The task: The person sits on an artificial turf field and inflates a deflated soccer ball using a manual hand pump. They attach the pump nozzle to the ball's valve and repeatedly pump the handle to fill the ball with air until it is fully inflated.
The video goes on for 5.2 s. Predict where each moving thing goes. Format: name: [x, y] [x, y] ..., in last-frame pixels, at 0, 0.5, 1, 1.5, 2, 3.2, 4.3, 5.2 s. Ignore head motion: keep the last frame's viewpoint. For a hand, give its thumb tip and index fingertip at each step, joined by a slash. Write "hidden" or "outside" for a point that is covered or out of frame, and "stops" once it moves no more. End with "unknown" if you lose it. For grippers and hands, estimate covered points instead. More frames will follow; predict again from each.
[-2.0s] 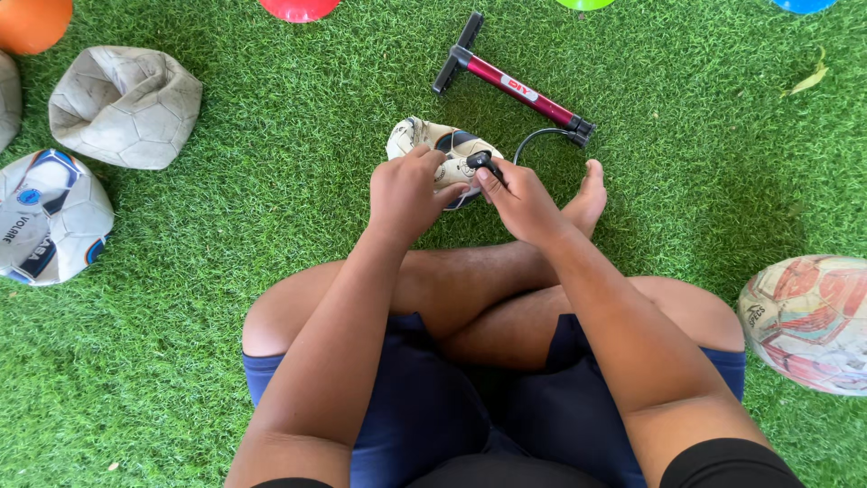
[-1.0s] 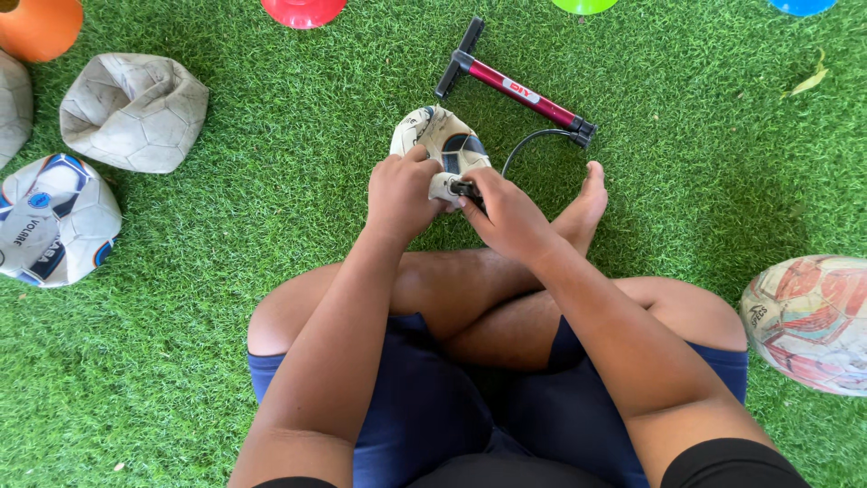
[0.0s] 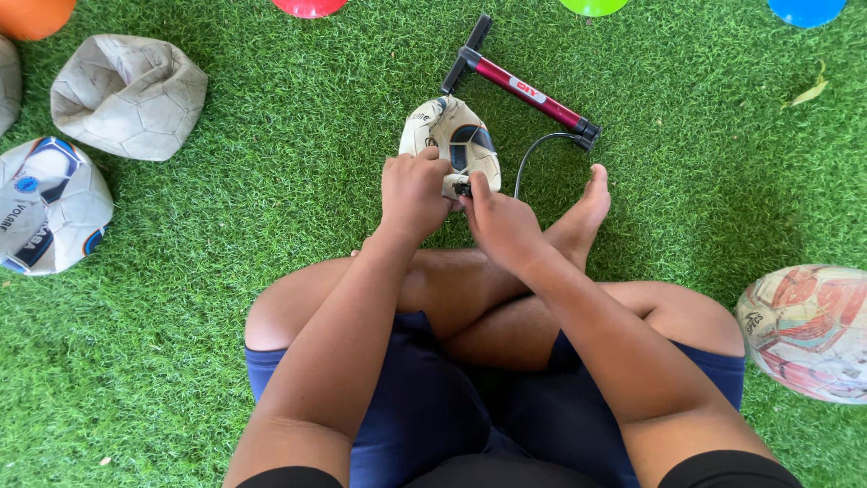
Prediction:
deflated white soccer ball with navy pattern: [448, 138] [446, 136] [473, 183] [475, 183] [470, 184] [428, 151] stops
left hand: [455, 208]/[447, 180] [449, 206]/[440, 184] [493, 230]/[469, 195] [499, 223]/[471, 208] [494, 215]/[471, 210] [460, 204]/[442, 187] [453, 202]/[445, 204] [461, 211]/[449, 196]
right hand: [462, 196]/[471, 187] [451, 203]/[463, 181] [500, 167]/[511, 183] [496, 189]/[514, 200] [479, 196]/[495, 201] [488, 191]/[483, 168] [471, 208]/[471, 192] [480, 196]/[484, 187]

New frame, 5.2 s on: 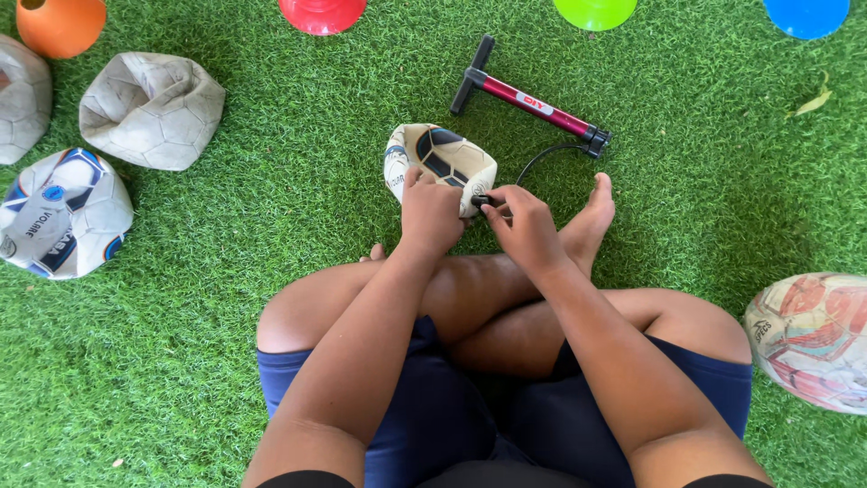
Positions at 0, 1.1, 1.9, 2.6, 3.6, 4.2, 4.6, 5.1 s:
deflated white soccer ball with navy pattern: [439, 163] [414, 145] [413, 119] [407, 103] [393, 94] [393, 88] [397, 89] [401, 86]
red hand pump with black hose: [532, 104] [532, 104] [532, 104] [536, 115] [493, 196] [479, 196] [465, 197] [472, 182]
left hand: [466, 219]/[455, 204] [453, 202]/[437, 179] [449, 170]/[412, 147] [447, 147]/[422, 151] [438, 125]/[417, 136] [439, 117]/[418, 132] [441, 121]/[419, 133] [440, 125]/[420, 134]
right hand: [485, 204]/[489, 195] [479, 236]/[480, 209] [483, 232]/[480, 211] [549, 140]/[558, 122] [472, 196]/[473, 210] [449, 202]/[449, 216] [464, 211]/[471, 212] [471, 205]/[470, 181]

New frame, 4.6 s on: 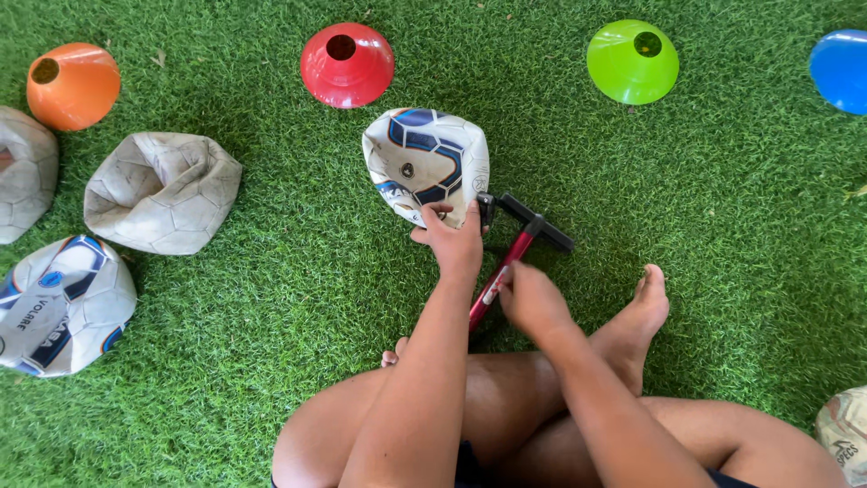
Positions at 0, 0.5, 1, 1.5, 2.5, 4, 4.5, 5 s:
deflated white soccer ball with navy pattern: [425, 165] [430, 162] [431, 161] [428, 161] [428, 168] [462, 164] stops
red hand pump with black hose: [497, 281] [503, 263] [502, 266] [498, 271] [503, 264] stops
left hand: [472, 199]/[447, 210] [470, 202]/[447, 211] [470, 203]/[447, 211] [471, 205]/[448, 212] [470, 213]/[447, 222] [486, 224]/[462, 226] stops
right hand: [494, 292]/[501, 291] [501, 283]/[500, 258] [485, 277]/[491, 255] [486, 284]/[497, 258] [500, 246]/[508, 222] [506, 241]/[506, 212] [512, 239]/[505, 214] [508, 236]/[517, 238]

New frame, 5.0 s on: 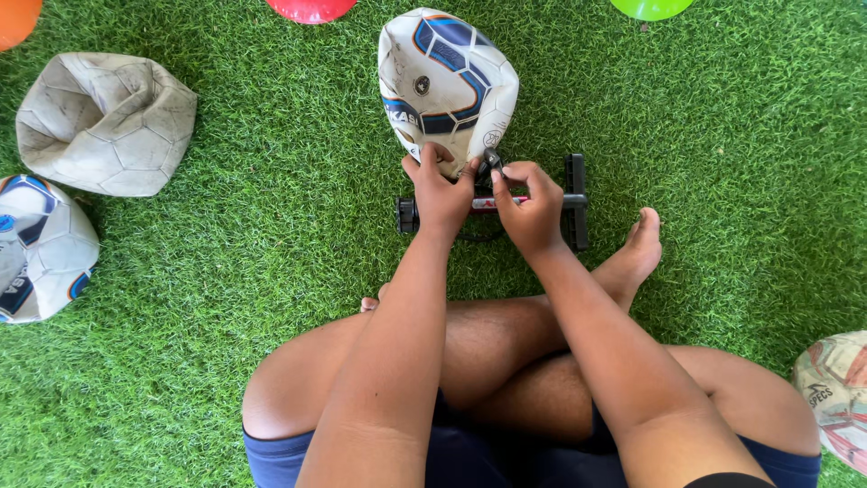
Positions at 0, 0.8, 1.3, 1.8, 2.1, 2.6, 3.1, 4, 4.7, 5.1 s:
deflated white soccer ball with navy pattern: [446, 88] [443, 88] [446, 89] [441, 90] [442, 90] [445, 91] [456, 93] [485, 118] stops
red hand pump with black hose: [488, 203] [488, 203] [488, 203] [488, 203] [488, 203] [488, 203] [499, 250] [514, 257] [567, 230] [572, 271]
left hand: [474, 159]/[447, 161] [470, 160]/[443, 161] [469, 162]/[442, 164] [467, 160]/[441, 163] [468, 162]/[443, 163] [463, 150]/[444, 163] [455, 170]/[441, 180] [482, 279]/[443, 255] [482, 195]/[459, 198] [470, 164]/[455, 207]
right hand: [494, 173]/[504, 175] [494, 167]/[499, 152] [482, 172]/[490, 153] [482, 174]/[484, 154] [483, 177]/[486, 154] [496, 168]/[501, 162] [498, 175]/[499, 174] [559, 211]/[572, 207] [649, 224]/[642, 237] [674, 234]/[675, 237]

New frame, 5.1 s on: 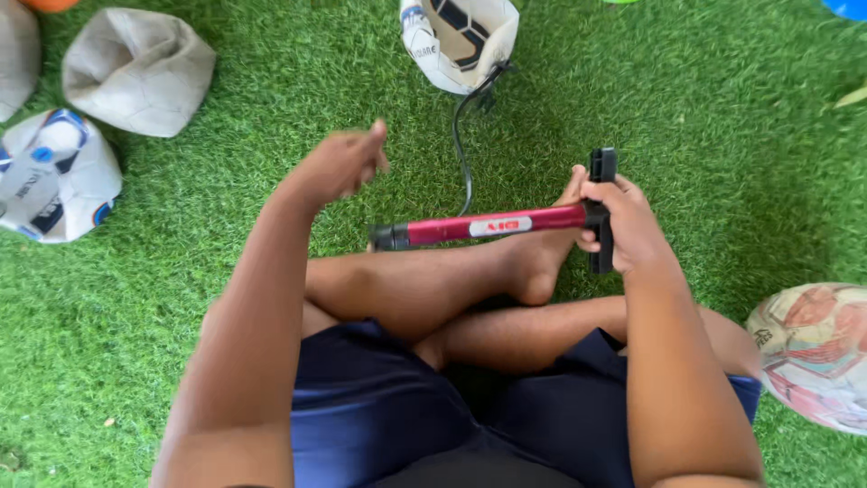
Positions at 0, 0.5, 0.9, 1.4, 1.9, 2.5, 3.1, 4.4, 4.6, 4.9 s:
deflated white soccer ball with navy pattern: [458, 38] [407, 47] [415, 128] [415, 121] [425, 80] [425, 93] stops
red hand pump with black hose: [496, 226] [493, 248] [546, 165] [540, 144] [511, 153] [460, 220] [506, 239] [519, 233] [526, 233] [528, 211]
left hand: [387, 128]/[383, 171] [413, 116]/[412, 99] [445, 178]/[452, 168] [401, 173]/[393, 150] [396, 132]/[392, 117] [365, 192]/[363, 212] [348, 232]/[360, 217] [309, 168]/[316, 180] [372, 165]/[369, 146] [413, 152]/[404, 117]
right hand: [579, 184]/[583, 188] [586, 202]/[587, 200] [642, 181]/[633, 189] [628, 187]/[620, 194] [601, 183]/[594, 190] [546, 180]/[541, 181] [613, 204]/[613, 208] [648, 194]/[641, 195] [672, 195]/[660, 195] [694, 181]/[674, 186]

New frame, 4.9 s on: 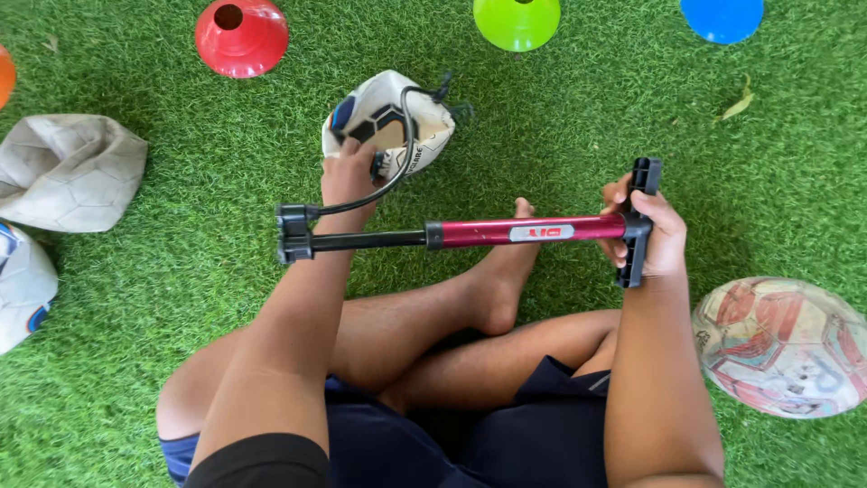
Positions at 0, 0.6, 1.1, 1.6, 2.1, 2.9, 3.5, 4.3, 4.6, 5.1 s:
deflated white soccer ball with navy pattern: [387, 126] [393, 155] stops
red hand pump with black hose: [490, 233] [483, 242] [479, 248] [393, 260] [445, 241] [459, 210] [415, 234] [405, 239] [462, 226] [398, 250]
left hand: [382, 183]/[371, 151] [284, 202]/[311, 206] [285, 236]/[288, 233] [292, 226]/[299, 228] [283, 223]/[281, 234] [283, 202]/[282, 216] [291, 206]/[289, 224] [296, 213]/[296, 222] [283, 210]/[279, 216] [292, 216]/[293, 222]
right hand: [636, 197]/[620, 203] [621, 197]/[607, 201] [610, 204]/[600, 206] [476, 223]/[474, 227] [561, 196]/[556, 192] [581, 158]/[568, 159] [512, 188]/[500, 181] [495, 198]/[498, 209] [582, 177]/[575, 186] [487, 220]/[485, 224]

